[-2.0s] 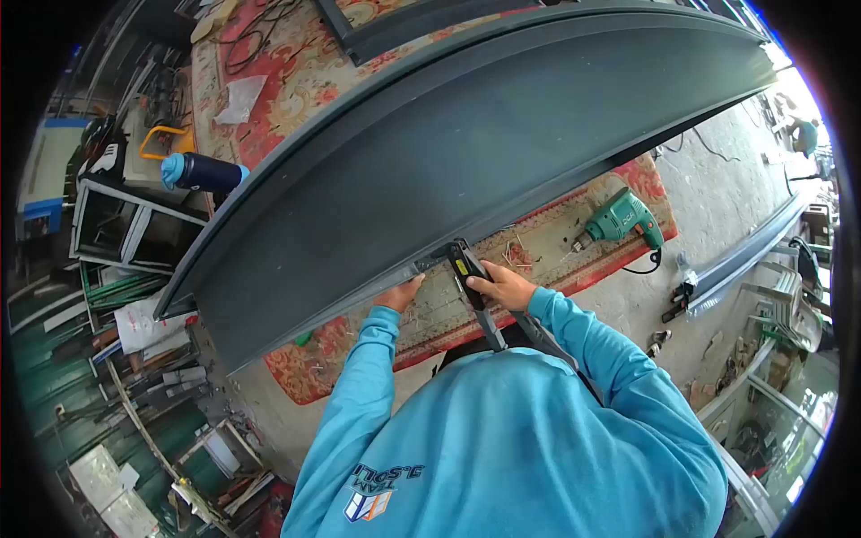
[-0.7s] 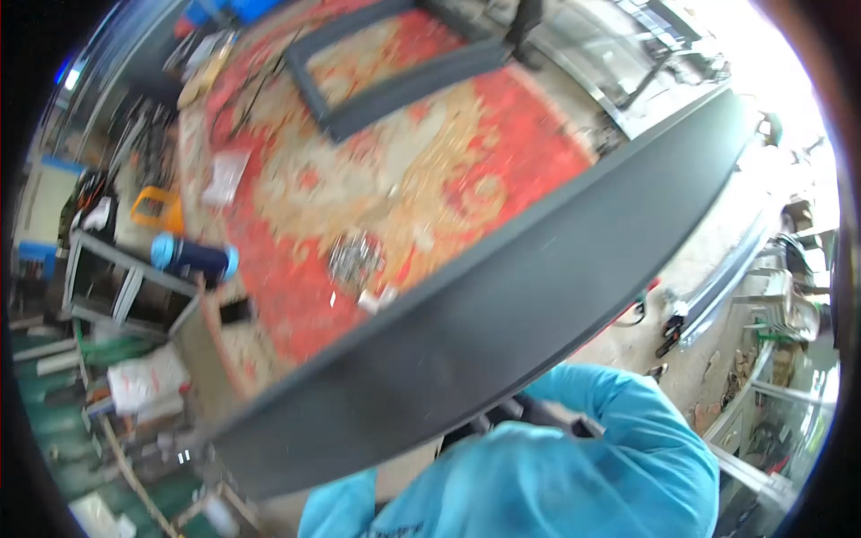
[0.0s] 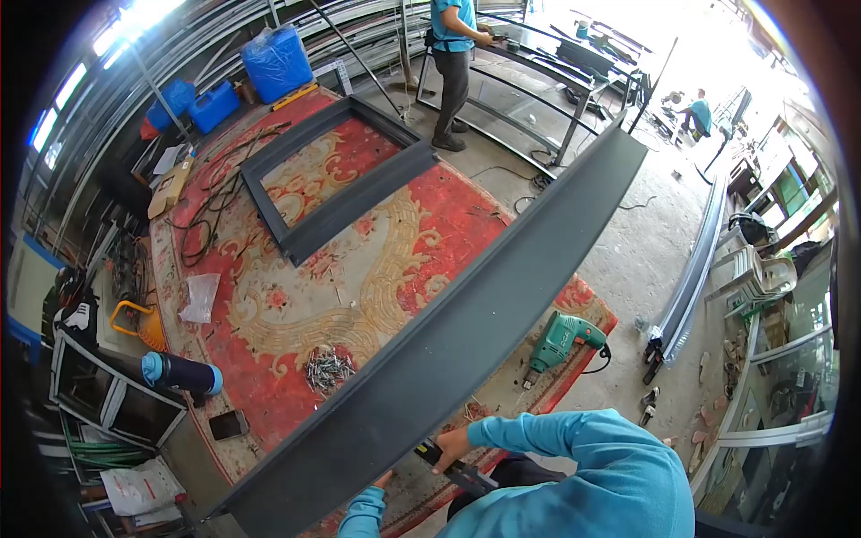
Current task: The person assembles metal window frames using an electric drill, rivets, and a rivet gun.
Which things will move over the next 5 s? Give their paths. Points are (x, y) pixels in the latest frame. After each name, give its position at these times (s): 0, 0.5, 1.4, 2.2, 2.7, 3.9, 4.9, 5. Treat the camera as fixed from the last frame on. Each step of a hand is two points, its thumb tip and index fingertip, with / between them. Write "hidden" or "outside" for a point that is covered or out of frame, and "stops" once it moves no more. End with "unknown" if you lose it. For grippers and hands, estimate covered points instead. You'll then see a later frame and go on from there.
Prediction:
dark gray metal window frame: (451, 350) (469, 358) (471, 354) (435, 274) (460, 281) (393, 326) (352, 290) (345, 288)
black hand rivet gun: (457, 469) (464, 473) (466, 480) (442, 461) (443, 472) hidden (418, 349) (418, 349)
left hand: (404, 453)/(382, 440) (399, 456)/(379, 445) (398, 454)/(377, 443) (400, 454)/(377, 441) (404, 454)/(379, 441) (398, 447)/(382, 440) (383, 459)/(369, 449) (381, 464)/(362, 452)
right hand: (437, 474)/(440, 464) (431, 466)/(436, 468) (416, 462)/(425, 465) (427, 456)/(433, 469) (421, 470)/(434, 479) (419, 366)/(408, 351) (438, 417)/(413, 401) (437, 417)/(413, 400)

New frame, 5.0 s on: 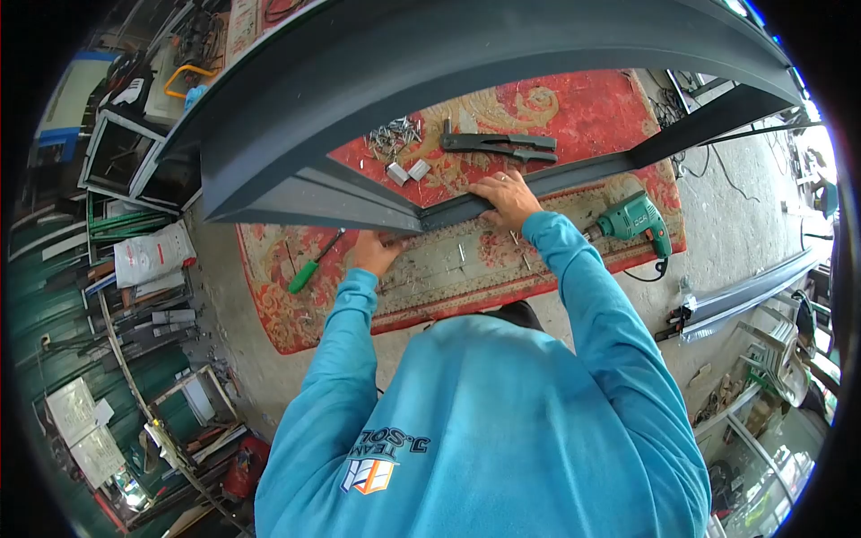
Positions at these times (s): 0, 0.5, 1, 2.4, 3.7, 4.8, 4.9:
dark gray metal window frame: (451, 47) (350, 63) (311, 178) (302, 213) (317, 199) (455, 58) (446, 69)
green electric drill: (628, 218) (628, 218) (628, 218) (628, 218) (627, 230) (520, 202) (513, 204)
left hand: (405, 243)/(391, 222) (396, 240)/(389, 196) (405, 209)/(374, 169) (382, 201)/(370, 188) (378, 198)/(365, 186) (389, 205)/(371, 189) (387, 206)/(370, 189)
right hand: (487, 216)/(472, 186) (487, 216)/(471, 187) (488, 215)/(471, 187) (433, 233)/(418, 207) (642, 242)/(642, 218) (539, 194)/(531, 199) (531, 198)/(526, 203)

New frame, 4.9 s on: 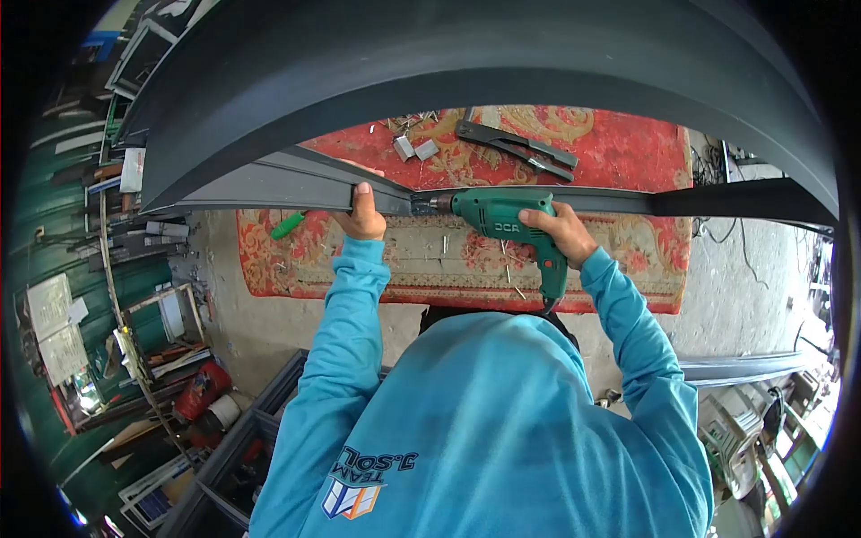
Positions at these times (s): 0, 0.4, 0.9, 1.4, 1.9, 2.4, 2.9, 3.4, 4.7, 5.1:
dark gray metal window frame: (471, 54) (458, 56) (441, 61) (442, 72) (451, 76) (454, 69) (462, 64) (466, 51) (614, 30) (633, 52)
green electric drill: (506, 214) (499, 215) (496, 213) (497, 205) (496, 204) (494, 203) (493, 204) (493, 205) (645, 272) (649, 267)
right hand: (525, 214)/(522, 216) (516, 214)/(513, 217) (514, 214)/(514, 213) (514, 201)/(519, 202) (513, 204)/(516, 199) (510, 207)/(512, 199) (508, 213)/(509, 201) (507, 220)/(507, 201) (671, 269)/(656, 271) (672, 264)/(668, 262)

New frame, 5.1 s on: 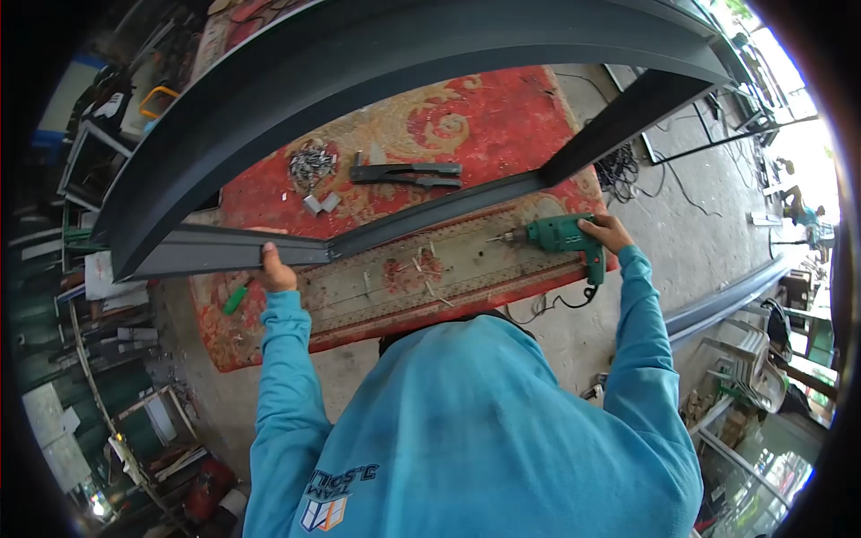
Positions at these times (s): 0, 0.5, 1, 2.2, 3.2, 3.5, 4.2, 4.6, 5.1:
dark gray metal window frame: (390, 54) (358, 86) (435, 175) (533, 340) stops
black hand rivet gun: (405, 175) (405, 175) hidden (373, 163) (332, 119) (298, 139) (282, 161) (281, 168) (288, 184)
small silver rivet: hidden hidden hidden (286, 192) (271, 148) (249, 133) (234, 138) (232, 141) (230, 143)
left hand: (273, 244)/(270, 230) (279, 243)/(273, 231) (307, 264)/(287, 236) (284, 192)/(281, 188) (270, 150)/(273, 148) (237, 134)/(244, 132) (222, 140)/(227, 137) (218, 141)/(230, 136) (224, 159)/(232, 145)
right hand: (582, 222)/(582, 223) (531, 206)/(543, 188) (411, 184)/(411, 159) (377, 179)/(388, 163) (341, 120)/(342, 116) (308, 155)/(312, 146) (296, 182)/(292, 172) (298, 199)/(289, 186) (285, 211)/(278, 178)

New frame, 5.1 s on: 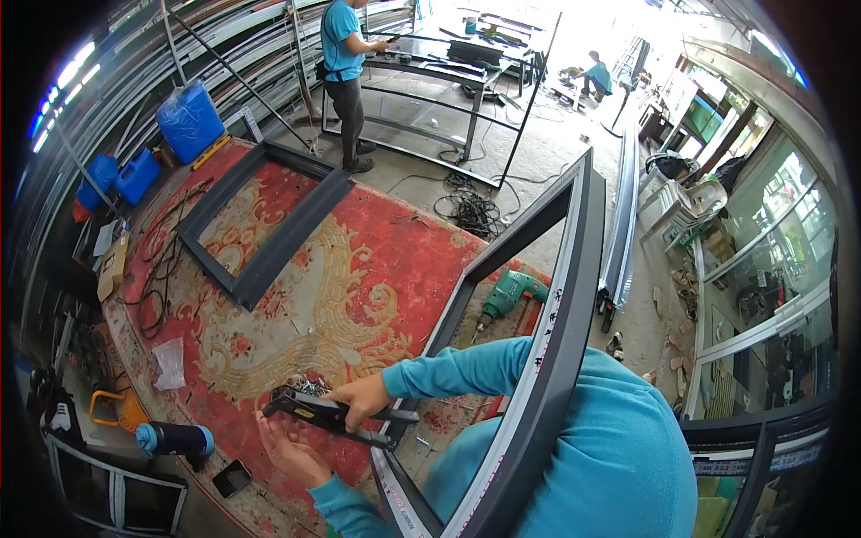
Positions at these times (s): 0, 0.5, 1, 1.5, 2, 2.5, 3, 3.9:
dark gray metal window frame: (562, 350) (543, 350) (474, 339) (340, 339) (326, 320) (323, 325) (324, 338) (330, 356)
black hand rivet gun: (331, 414) (386, 393) (397, 386) (434, 413) (429, 433) (427, 437) stops
left hand: (269, 426)/(261, 413) (386, 493)/(344, 454) (366, 403)/(332, 393) (350, 462)/(336, 457) stops
right hand: (350, 431)/(318, 415) (394, 405)/(377, 398) (411, 414)/(419, 409) (428, 415)/(434, 416) (417, 434)/(430, 437) (417, 438)/(427, 442) (420, 441)/(429, 439) (414, 445)/(423, 449)

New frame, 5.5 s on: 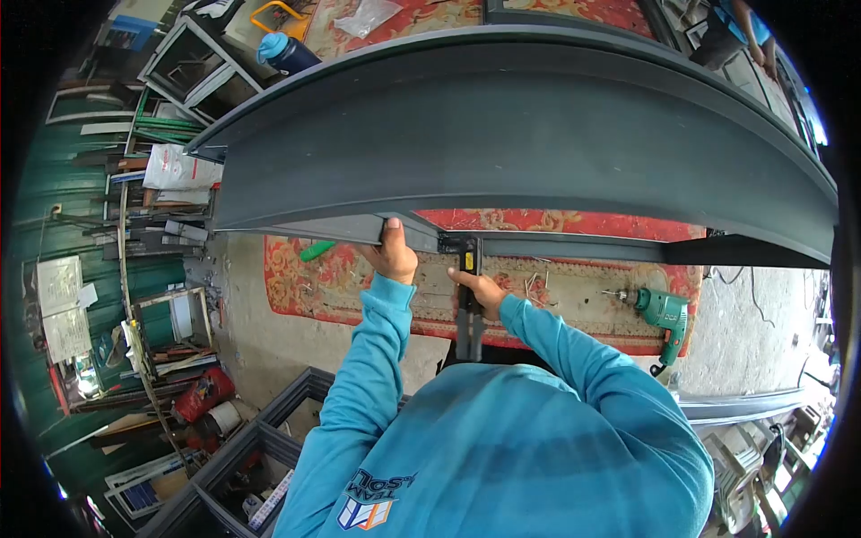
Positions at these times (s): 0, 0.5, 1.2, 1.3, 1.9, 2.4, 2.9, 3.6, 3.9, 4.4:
dark gray metal window frame: (511, 134) (516, 124) (503, 129) (509, 122) (572, 72) (588, 35) (614, 35) hidden hidden hidden
black hand rivet gun: (470, 289) (472, 294) (468, 294) (468, 292) (545, 217) (640, 289) stops
left hand: (394, 223)/(377, 203) (395, 220)/(385, 200) (393, 218)/(365, 203) (393, 218)/(372, 200) (395, 216)/(389, 198) (385, 201)/(379, 182) (423, 216)/(404, 198) (485, 53)/(482, 43) (628, 65)/(603, 42) (653, 331)/(671, 282)
right hand: (453, 271)/(457, 293) (463, 283)/(467, 296) (451, 285)/(454, 300) (445, 286)/(453, 301) (527, 208)/(536, 189) (561, 281)/(564, 266) (698, 255)/(714, 235) (731, 418)/(747, 364) (719, 426)/(740, 399) (665, 409)/(705, 389)

